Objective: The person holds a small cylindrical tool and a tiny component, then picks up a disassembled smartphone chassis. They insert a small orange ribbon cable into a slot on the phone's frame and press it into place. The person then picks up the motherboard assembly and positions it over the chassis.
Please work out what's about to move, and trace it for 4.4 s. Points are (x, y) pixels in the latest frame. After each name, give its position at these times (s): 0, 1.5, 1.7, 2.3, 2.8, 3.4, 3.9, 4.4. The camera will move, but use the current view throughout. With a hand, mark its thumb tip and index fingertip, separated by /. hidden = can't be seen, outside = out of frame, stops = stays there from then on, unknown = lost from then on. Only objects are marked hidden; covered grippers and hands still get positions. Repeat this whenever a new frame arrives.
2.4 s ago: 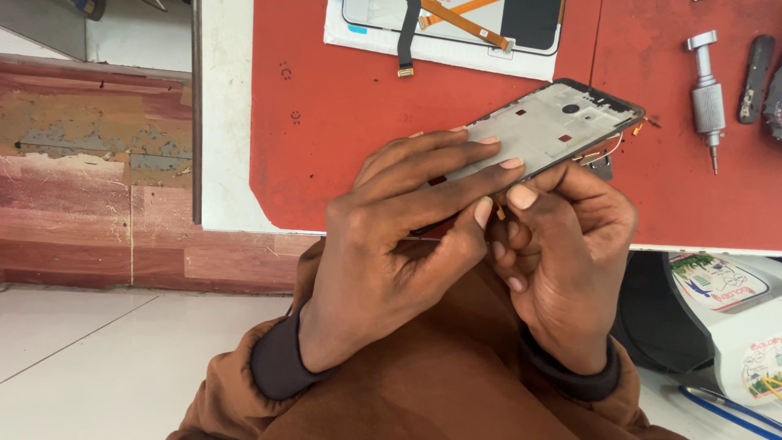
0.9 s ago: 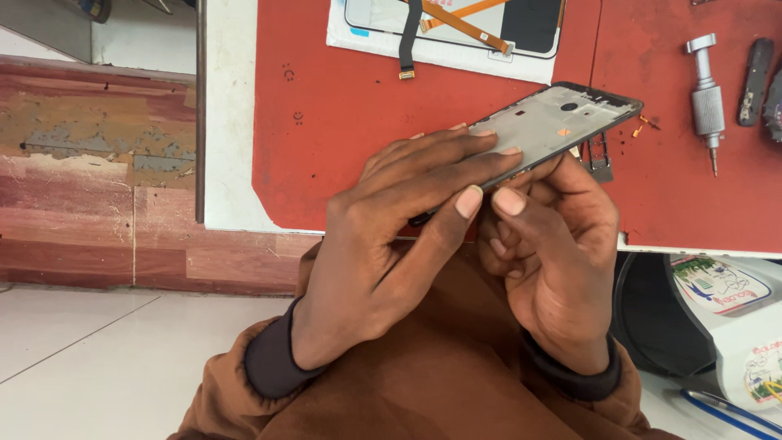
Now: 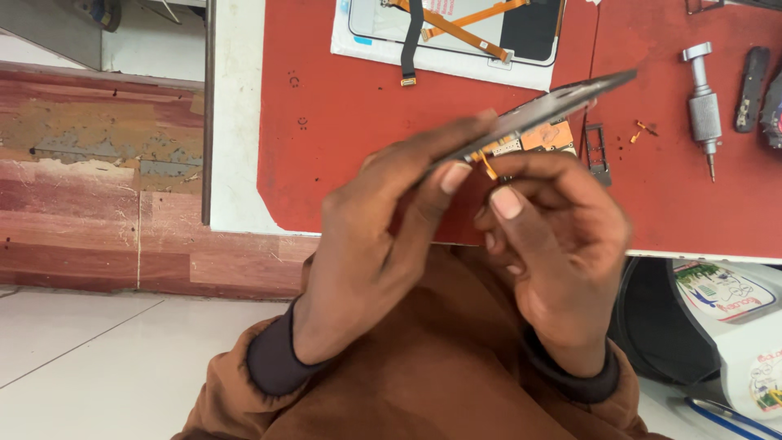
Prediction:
silver and black phone chassis: (507, 130) (483, 131) (489, 132) (502, 123) (497, 132) (483, 141) (484, 137) (486, 144)
small orange ribbon cable: (486, 164) (469, 117) (472, 122) (478, 124) (471, 130) (474, 142) stops
left hand: (452, 171)/(472, 130) (407, 153)/(442, 106) (424, 149)/(448, 111) (425, 142)/(444, 94) (419, 141)/(441, 122) (442, 172)/(423, 165) (483, 294)/(466, 284) (441, 280)/(470, 273)
right hand: (502, 193)/(507, 171) (490, 131)/(506, 100) (486, 134)/(508, 99) (487, 132)/(491, 114) (471, 146)/(509, 112) (481, 134)/(489, 121) (480, 128)/(502, 131) (474, 134)/(501, 126)

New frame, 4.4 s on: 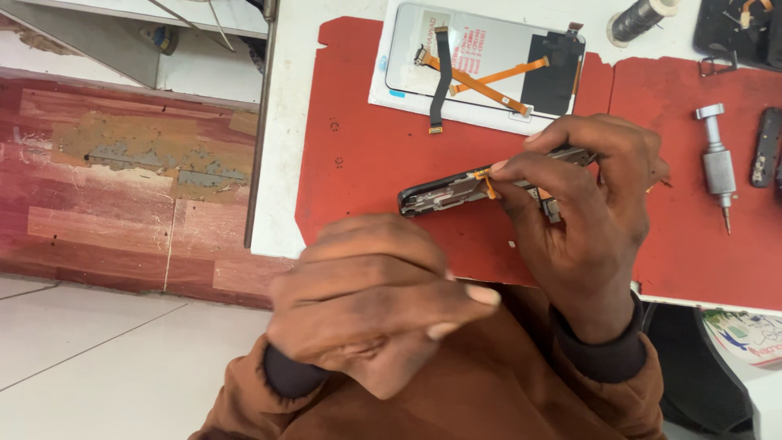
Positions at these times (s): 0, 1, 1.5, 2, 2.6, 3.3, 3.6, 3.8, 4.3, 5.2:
silver and black phone chassis: (495, 181) (494, 183) (487, 182) (498, 186) (508, 188) (495, 191) (485, 192) (475, 197) (473, 199) (490, 189)
small orange ribbon cable: (485, 180) (482, 178) (479, 180) (485, 186) (493, 196) (500, 185) (491, 197) (489, 202) (489, 203) (485, 191)
left hand: (450, 294)/(474, 286) (463, 205)/(448, 196) (441, 196)/(457, 174) (460, 180)/(455, 170) (482, 184)/(466, 170) (492, 187)/(449, 184) (494, 183)/(443, 179) (497, 185)/(454, 182) (497, 188)/(449, 182) (452, 193)/(446, 190)
right hand: (485, 172)/(508, 166) (480, 176)/(511, 157) (481, 177)/(493, 164) (486, 178)/(538, 159) (485, 181)/(545, 158) (488, 177)/(530, 169) (501, 170)/(517, 168) (512, 170)/(519, 167) (504, 170)/(515, 163) (503, 167)/(520, 170)

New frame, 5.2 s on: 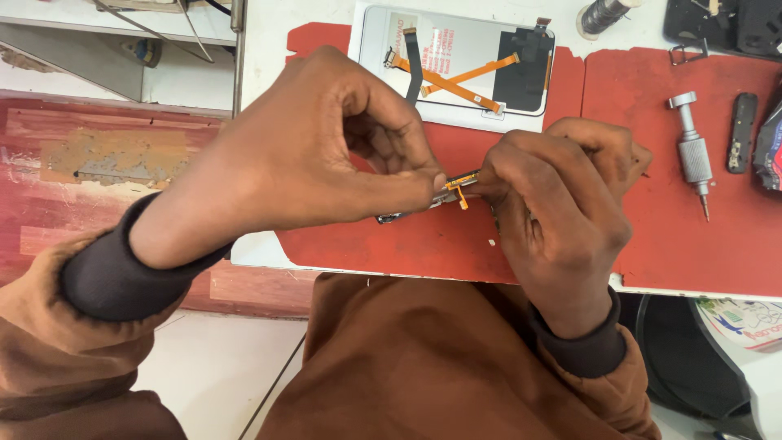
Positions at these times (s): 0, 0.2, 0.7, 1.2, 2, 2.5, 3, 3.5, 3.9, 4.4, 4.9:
silver and black phone chassis: (464, 186) (468, 186) (469, 185) (470, 183) (477, 174) (473, 159) (468, 158) (462, 152) (458, 165) (461, 185) (463, 184)
small orange ribbon cable: (459, 188) (462, 188) (460, 187) (459, 185) (460, 177) (451, 152) (449, 147) (426, 122) (418, 136) (427, 153) (427, 166)
left hand: (424, 191)/(419, 189) (435, 196)/(408, 192) (438, 195)/(400, 196) (438, 195)/(399, 188) (436, 180)/(432, 173) (440, 164)/(434, 143) (433, 166)/(445, 125) (415, 144)/(432, 107) (408, 156)/(424, 116) (422, 157)/(427, 146) (423, 162)/(429, 141)
right hand: (479, 164)/(494, 166) (484, 162)/(495, 167) (488, 166)/(494, 164) (482, 165)/(496, 162) (468, 169)/(499, 149) (451, 167)/(489, 120) (450, 158)/(490, 114) (557, 131)/(591, 77) (522, 147)/(570, 78) (505, 157)/(534, 112) (508, 159)/(536, 113)

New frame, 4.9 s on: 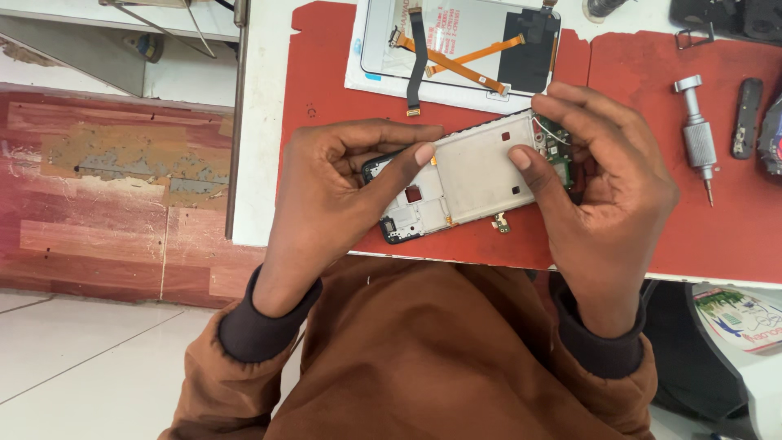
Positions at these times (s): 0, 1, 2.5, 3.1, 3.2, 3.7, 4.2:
left hand: (429, 151)/(436, 129) (430, 159)/(433, 135) (430, 165)/(433, 141) (430, 172)/(437, 154) (430, 172)/(435, 154) (435, 170)/(428, 157) (433, 168)/(436, 153)

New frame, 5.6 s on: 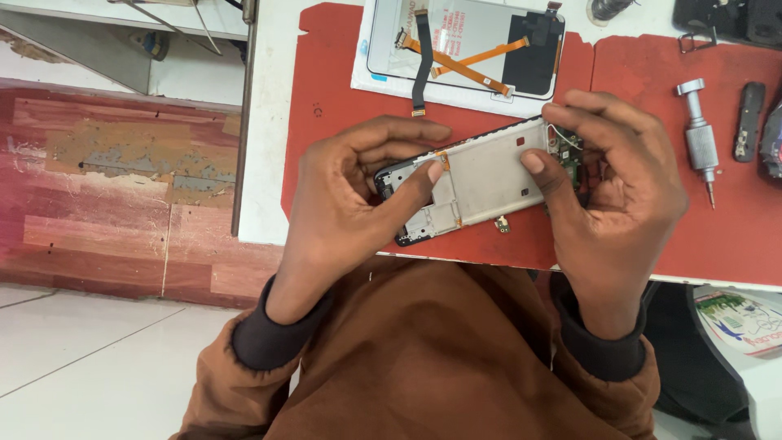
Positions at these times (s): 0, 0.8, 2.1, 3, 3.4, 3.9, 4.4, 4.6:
silver and black phone chassis: (479, 178) (478, 179) (477, 178) (477, 177) (477, 179) (489, 177) (468, 139) (467, 138)
small orange ribbon cable: (444, 159) (443, 159) (442, 161) (442, 160) (442, 163) (460, 174) (442, 142) (439, 141)
left hand: (436, 171)/(438, 136) (442, 170)/(447, 146) (433, 179)/(445, 146) (436, 177)/(448, 147) (441, 175)/(448, 150) (440, 185)/(457, 144) (415, 151)/(430, 134) (418, 150)/(431, 121)
right hand: (527, 150)/(558, 110) (526, 151)/(555, 113) (525, 150)/(554, 111) (525, 151)/(554, 113) (526, 152)/(556, 113) (540, 160)/(587, 128) (563, 141)/(583, 110) (564, 142)/(581, 111)

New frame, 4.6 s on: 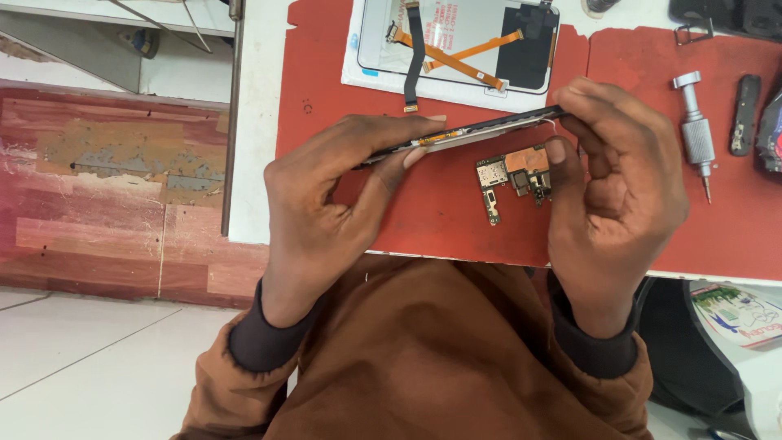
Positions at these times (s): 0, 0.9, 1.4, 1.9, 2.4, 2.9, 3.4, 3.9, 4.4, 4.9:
small orange ribbon cable: (434, 139) (447, 139) (440, 141) (439, 139) (436, 138) (441, 140) (445, 134) (452, 131) (453, 132) (434, 139)
left hand: (412, 148)/(425, 119) (392, 177)/(412, 136) (401, 176)/(407, 137) (400, 171)/(408, 136) (401, 169)/(412, 134) (407, 166)/(419, 140) (407, 176)/(425, 133) (409, 177)/(426, 125) (406, 178)/(432, 130) (407, 180)/(436, 143)
right hand: (560, 139)/(577, 107) (465, 160)/(484, 119) (469, 137)/(462, 119) (465, 136)/(459, 117) (468, 136)/(457, 116) (468, 138)/(457, 119) (474, 136)/(457, 114) (479, 134)/(456, 110) (475, 135)/(466, 102) (477, 135)/(465, 107)

